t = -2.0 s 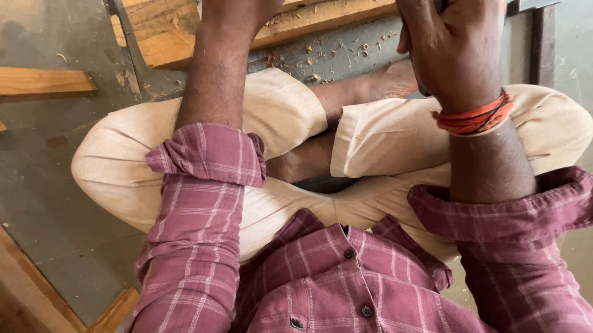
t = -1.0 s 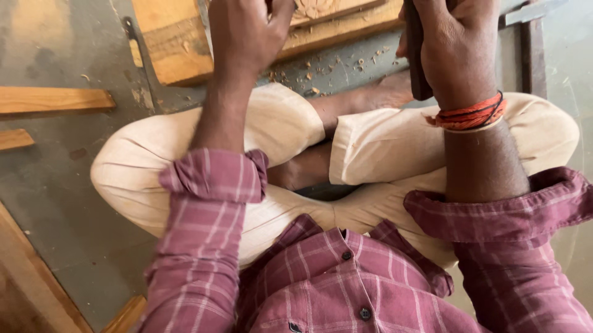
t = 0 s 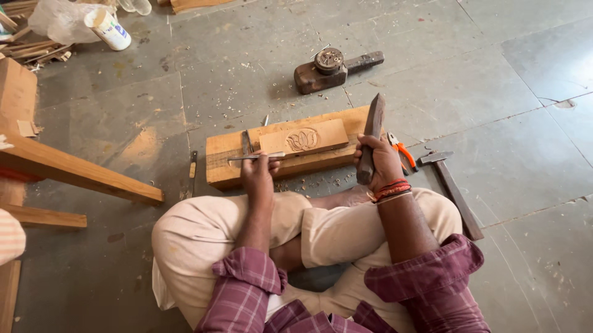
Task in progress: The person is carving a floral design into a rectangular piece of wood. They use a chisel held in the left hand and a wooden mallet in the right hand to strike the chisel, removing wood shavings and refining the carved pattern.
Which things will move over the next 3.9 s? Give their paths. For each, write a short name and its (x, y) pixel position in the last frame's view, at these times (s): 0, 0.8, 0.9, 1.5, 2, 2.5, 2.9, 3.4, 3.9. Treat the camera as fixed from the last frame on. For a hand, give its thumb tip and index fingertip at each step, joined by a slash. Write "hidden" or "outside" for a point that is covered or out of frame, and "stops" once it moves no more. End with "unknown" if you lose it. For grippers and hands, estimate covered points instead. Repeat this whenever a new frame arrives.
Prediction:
dark wooden mallet stick: (371, 136) (368, 116) (360, 117) (350, 108) (315, 92) (302, 99) (300, 96) (288, 70) (305, 104)
slim steel carving chisel: (257, 156) (272, 127) (283, 120) (283, 117) (285, 114) (290, 118) (295, 121) (296, 115) hidden
left hand: (263, 153)/(263, 152) (277, 124)/(276, 122) (289, 123)/(289, 123) (292, 118)/(288, 115) (294, 115)/(291, 114) (294, 122)/(292, 114) (299, 121)/(296, 117) (301, 121)/(299, 118) (302, 126)/(299, 119)
right hand: (363, 135)/(365, 135) (362, 121)/(362, 110) (354, 123)/(355, 112) (338, 128)/(360, 102) (323, 132)/(338, 92) (323, 129)/(323, 95) (323, 119)/(315, 86) (302, 100)/(307, 62) (327, 133)/(327, 104)

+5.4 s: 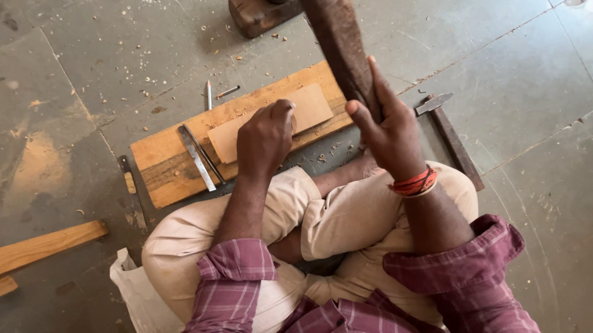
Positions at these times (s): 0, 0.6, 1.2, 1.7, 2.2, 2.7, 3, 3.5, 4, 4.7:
dark wooden mallet stick: (347, 60) (362, 63) (367, 70) (355, 74) (330, 75) (299, 52) (277, 62) (356, 46) (339, 51) (345, 57)
slim steel carving chisel: hidden (251, 100) (207, 95) (247, 92) (251, 85) (250, 86) (251, 91) (228, 96) (259, 92) (252, 91)
left hand: (289, 111)/(284, 106) (261, 98)/(256, 96) (237, 92)/(230, 86) (270, 98)/(262, 91) (272, 96)/(264, 89) (274, 98)/(268, 92) (275, 101)/(266, 96) (254, 96)/(248, 94) (279, 100)/(274, 95) (272, 98)/(265, 91)
right hand: (348, 108)/(374, 61) (359, 99)/(373, 68) (366, 95)/(358, 96) (353, 94)/(350, 76) (330, 123)/(361, 54) (310, 99)/(312, 37) (306, 113)/(316, 47) (362, 80)/(375, 47) (345, 88)/(359, 53) (349, 80)/(355, 55)

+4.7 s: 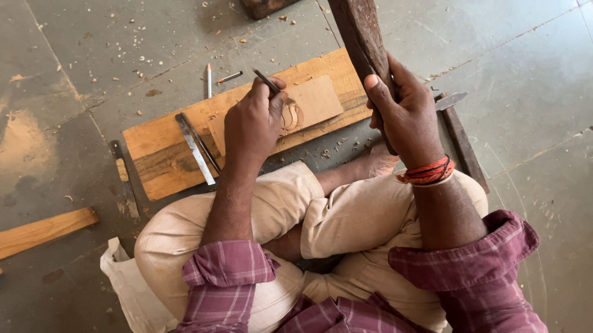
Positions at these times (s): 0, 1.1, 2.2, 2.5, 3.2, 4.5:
dark wooden mallet stick: (367, 51) (358, 86) (351, 78) (351, 76) (349, 72) (234, 135)
slim steel carving chisel: (271, 86) (125, 166) (141, 169) stops
thin dark steel chisel: (203, 145) (203, 145) (188, 121) (203, 122) (249, 127) hidden
left hand: (283, 90)/(276, 82) (172, 129)/(170, 130) (186, 120)/(186, 120) (205, 127)/(198, 107) (251, 117)/(252, 107) (271, 123)/(264, 113)
right hand: (369, 77)/(377, 50) (356, 130)/(376, 102) (350, 126)/(372, 98) (349, 125)/(376, 86) (355, 115)/(376, 77) (240, 127)/(203, 118)

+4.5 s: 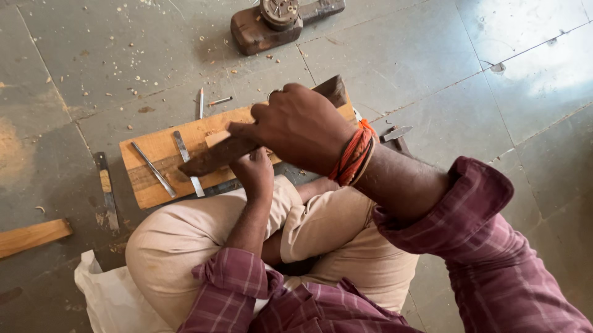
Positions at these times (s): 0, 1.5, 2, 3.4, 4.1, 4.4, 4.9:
dark wooden mallet stick: (250, 139) (216, 108) (251, 103) (360, 102) (356, 101) (360, 94) (334, 107)
thin dark steel chisel: hidden (238, 125) (263, 125) (199, 117) (286, 131) (289, 127) (285, 118)
left hand: (259, 140)/(253, 132) (253, 121)/(253, 125) (254, 120)/(259, 118) (200, 112)/(196, 96) (306, 126)/(302, 134) (307, 121)/(302, 130) (302, 104)/(299, 117)
right hand: (256, 132)/(225, 124) (252, 112)/(202, 85) (284, 105)/(233, 79) (360, 105)/(354, 113) (356, 109)/(351, 116) (357, 108)/(353, 112) (327, 134)/(329, 124)

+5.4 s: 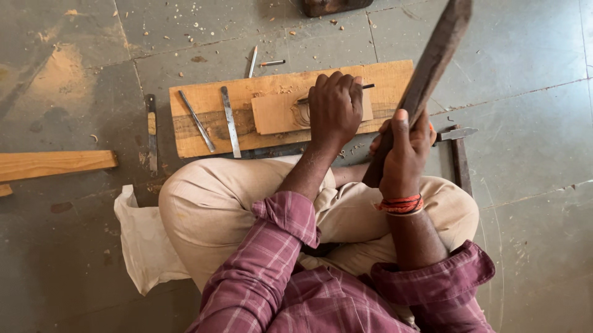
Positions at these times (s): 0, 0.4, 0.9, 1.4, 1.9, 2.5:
dark wooden mallet stick: (422, 88) (409, 85) (378, 82) (408, 84) (371, 81) (394, 74)
thin dark steel chisel: (336, 93) (335, 89) (328, 89) (328, 85) (322, 90) hidden
left hand: (358, 81)/(353, 93) (356, 74)/(350, 86) (344, 69)/(343, 81) (342, 68)/(342, 79) (337, 69)/(339, 76) (281, 81)/(294, 85)
right hand: (402, 111)/(401, 107) (388, 115)/(403, 90) (381, 124)/(409, 84) (380, 115)/(400, 89) (362, 137)/(387, 103) (381, 130)/(399, 106)

